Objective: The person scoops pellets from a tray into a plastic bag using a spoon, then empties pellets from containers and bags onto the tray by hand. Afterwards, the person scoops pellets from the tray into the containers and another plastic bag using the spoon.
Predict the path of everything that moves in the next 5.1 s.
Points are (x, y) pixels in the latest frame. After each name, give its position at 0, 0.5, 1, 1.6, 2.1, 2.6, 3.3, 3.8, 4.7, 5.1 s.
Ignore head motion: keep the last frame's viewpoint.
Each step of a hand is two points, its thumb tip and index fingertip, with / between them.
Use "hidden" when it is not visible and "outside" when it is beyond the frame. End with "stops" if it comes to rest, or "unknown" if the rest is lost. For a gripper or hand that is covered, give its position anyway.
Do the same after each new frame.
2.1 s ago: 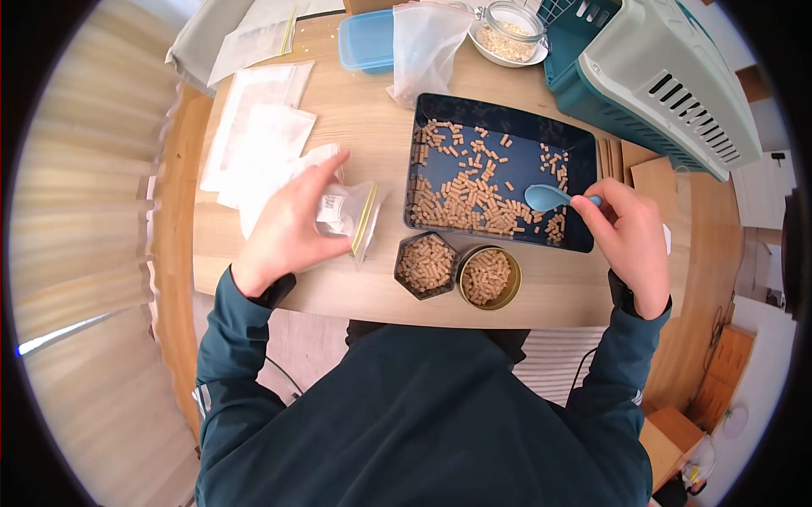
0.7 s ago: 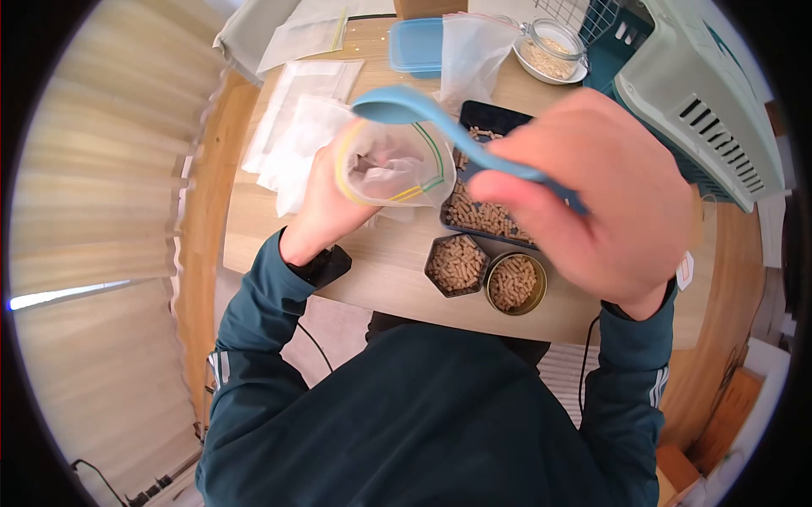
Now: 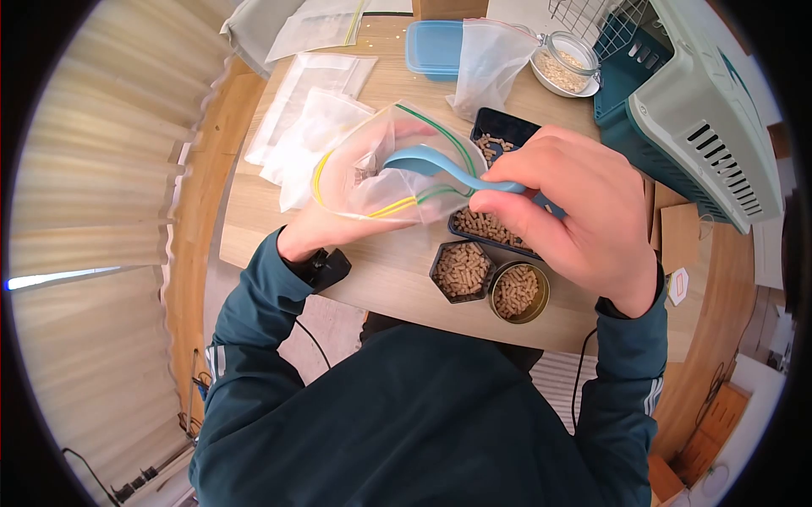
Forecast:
light blue plastic spoon: (457, 172) (432, 194) (556, 207) (517, 207) (513, 211) (526, 203) (557, 162) (521, 190) (534, 202) (546, 165)
clear zip bag with yellow-green seal: (391, 170) (414, 174) (428, 161) (435, 168) stops
left hand: (428, 183)/(433, 138) (416, 191)/(426, 137) (447, 174)/(450, 136) (457, 178)/(461, 140) (460, 179)/(459, 154) (456, 181)/(456, 158) (461, 183)/(461, 154) (462, 186)/(463, 151) (464, 184)/(464, 154) (458, 182)/(460, 157)
right hand: (492, 205)/(505, 183) (474, 243)/(482, 219) (576, 199)/(585, 207) (537, 217)/(547, 223) (527, 232)/(539, 229) (569, 194)/(569, 213) (569, 191)/(578, 190) (534, 220)/(544, 214) (572, 203)/(572, 211) (567, 206)/(578, 193)

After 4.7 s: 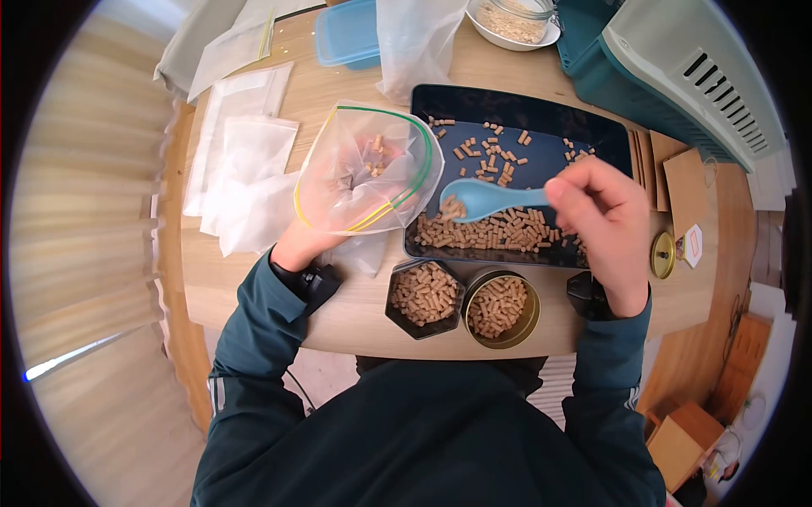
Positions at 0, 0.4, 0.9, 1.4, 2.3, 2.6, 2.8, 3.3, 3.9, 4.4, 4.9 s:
light blue plastic spoon: (497, 198) (501, 146) (478, 219) (489, 221) (523, 148) (517, 156) (517, 158) (479, 220) (514, 197) (538, 140) (488, 228)
clear zip bag with yellow-green seal: (365, 183) (365, 182) (366, 183) (363, 183) (334, 170) (312, 171) (301, 182) (357, 181) (367, 191) stops
left hand: (402, 193)/(394, 154) (397, 190)/(394, 157) (403, 193)/(396, 154) (397, 191)/(391, 157) (366, 180)/(380, 170) (274, 170)/(366, 143) (242, 155)/(342, 122) (383, 203)/(382, 154) (389, 200)/(390, 151) (385, 199)/(384, 153) (385, 201)/(384, 158)
right hand: (550, 189)/(553, 199) (543, 199)/(556, 178) (509, 243)/(522, 236) (527, 214)/(537, 218) (554, 185)/(563, 176) (546, 184)/(557, 180) (542, 183)/(551, 180) (510, 237)/(523, 229) (574, 180)/(569, 195) (578, 201)/(588, 182) (523, 223)/(535, 223)

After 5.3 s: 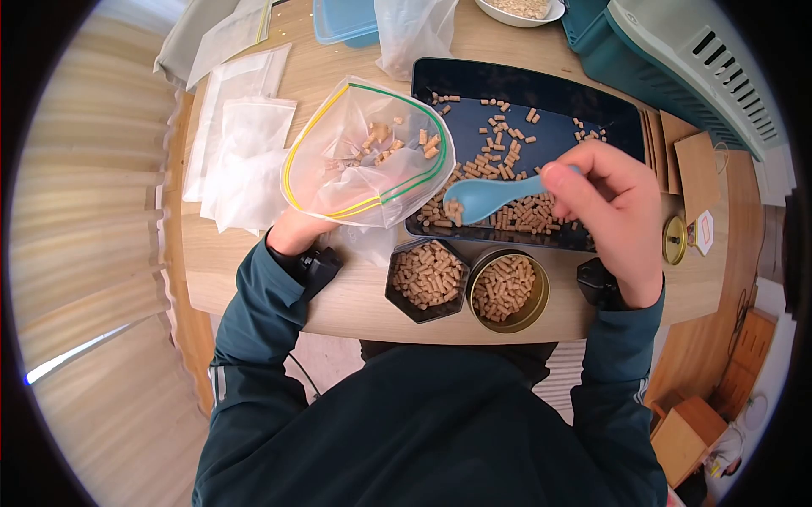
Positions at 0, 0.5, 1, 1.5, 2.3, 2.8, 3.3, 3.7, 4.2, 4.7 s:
light blue plastic spoon: (507, 193) (523, 124) (486, 199) (526, 158) (530, 119) (517, 129) (478, 195) (488, 197) (537, 94) (580, 183)
clear zip bag with yellow-green seal: (367, 166) (367, 167) (367, 165) (368, 165) (317, 148) (280, 160) (324, 150) (363, 157) (370, 160) (372, 160)
left hand: (384, 174)/(384, 135) (383, 172)/(383, 137) (387, 170)/(389, 138) (391, 166)/(398, 137) (325, 164)/(386, 144) (226, 123)/(348, 91) (353, 168)/(382, 135) (398, 181)/(400, 169) (403, 184)/(401, 160) (406, 179)/(406, 162)
right hand: (548, 175)/(552, 186) (580, 186)/(584, 165) (515, 214)/(525, 204) (590, 144)/(586, 160) (583, 161)/(584, 141) (555, 158)/(557, 148) (511, 219)/(523, 206) (529, 188)/(535, 194) (613, 164)/(606, 148) (579, 252)/(625, 241)

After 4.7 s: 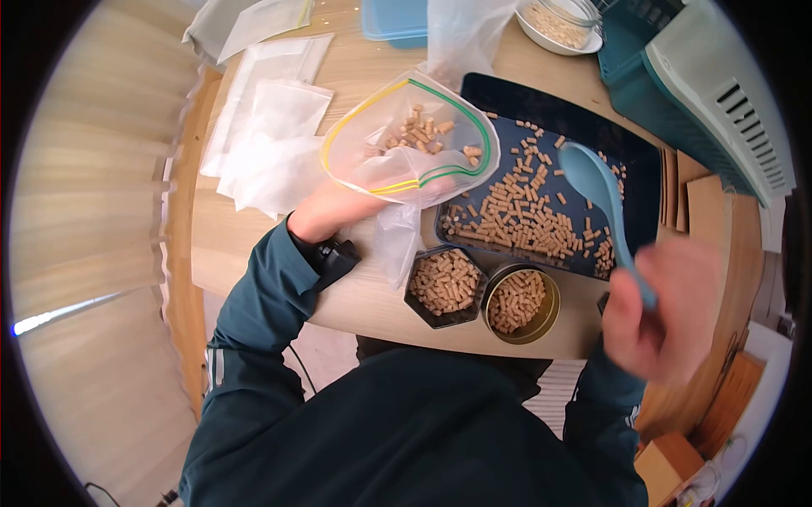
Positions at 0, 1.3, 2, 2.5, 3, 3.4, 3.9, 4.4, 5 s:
light blue plastic spoon: (612, 210) (563, 330) (576, 202) (575, 233) (551, 146) (494, 203) (521, 171) (496, 218) (562, 115)
left hand: (441, 185)/(440, 169) (437, 193)/(442, 151) (438, 182)/(442, 152) (438, 177)/(443, 152) (438, 178)/(448, 157) (445, 178)/(449, 156) (444, 178)/(446, 163) (444, 181)/(446, 162) (447, 186)/(448, 149)
right hand: (603, 272)/(644, 265) (515, 451)/(546, 443) (572, 294)/(612, 290) (607, 215)/(621, 235) (572, 190)/(582, 182) (538, 234)/(542, 228) (550, 207)/(556, 194) (539, 242)/(544, 232) (633, 186)/(620, 173)

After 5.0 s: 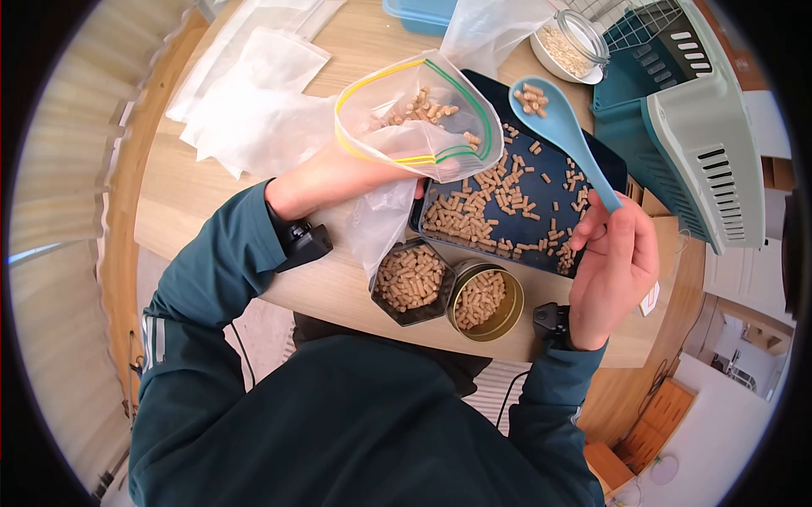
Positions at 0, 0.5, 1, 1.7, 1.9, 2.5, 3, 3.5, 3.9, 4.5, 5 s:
light blue plastic spoon: (568, 137) (530, 159) (479, 216) (560, 144) (567, 143) (482, 216) (490, 218) (562, 153) (559, 153) (536, 205) (489, 221)
left hand: (448, 176)/(449, 140) (445, 170)/(442, 147) (437, 172)/(438, 148) (448, 167)/(442, 161) (443, 173)/(445, 147) (447, 166)/(441, 161) (440, 171)/(444, 144) (441, 174)/(445, 145) (444, 169)/(439, 163) (443, 168)/(435, 167) (428, 173)/(433, 152)
right hand: (618, 213)/(608, 199) (552, 205)/(560, 189) (524, 241)/(531, 237) (607, 221)/(606, 208) (595, 214)/(601, 202) (525, 242)/(532, 233) (550, 227)/(544, 231) (625, 208)/(609, 196) (625, 221)/(610, 204) (560, 220)/(571, 213) (534, 230)/(536, 231)

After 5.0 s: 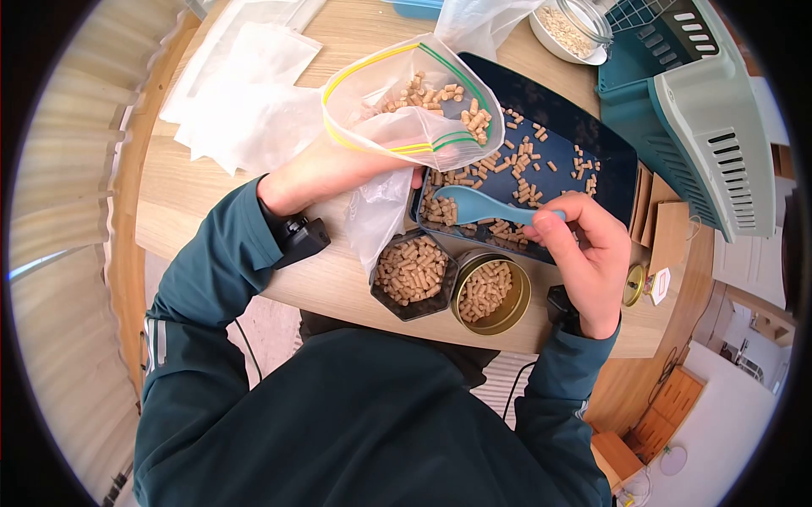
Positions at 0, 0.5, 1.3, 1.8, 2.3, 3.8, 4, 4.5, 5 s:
light blue plastic spoon: (492, 209) (523, 199) (542, 152) (487, 206) (522, 186) (532, 173) (526, 188) (486, 207) (520, 184)
clear zip bag with yellow-green seal: (405, 125) (405, 125) (410, 126) (410, 126) (411, 126) (334, 114) (354, 118) (395, 126) (396, 129)
left hand: (426, 161)/(431, 139) (427, 159)/(432, 135) (440, 160)/(440, 143) (447, 160)/(444, 142) (440, 158)/(442, 144) (384, 162)/(391, 113) (389, 126)/(394, 121) (431, 144)/(434, 150) (417, 165)/(421, 141)
right hand: (539, 218)/(542, 219) (595, 194)/(577, 201) (573, 189)/(576, 180) (534, 232)/(539, 228) (596, 193)/(580, 195) (580, 195)/(581, 193) (569, 206)/(574, 207) (531, 236)/(535, 238) (580, 204)/(565, 212)

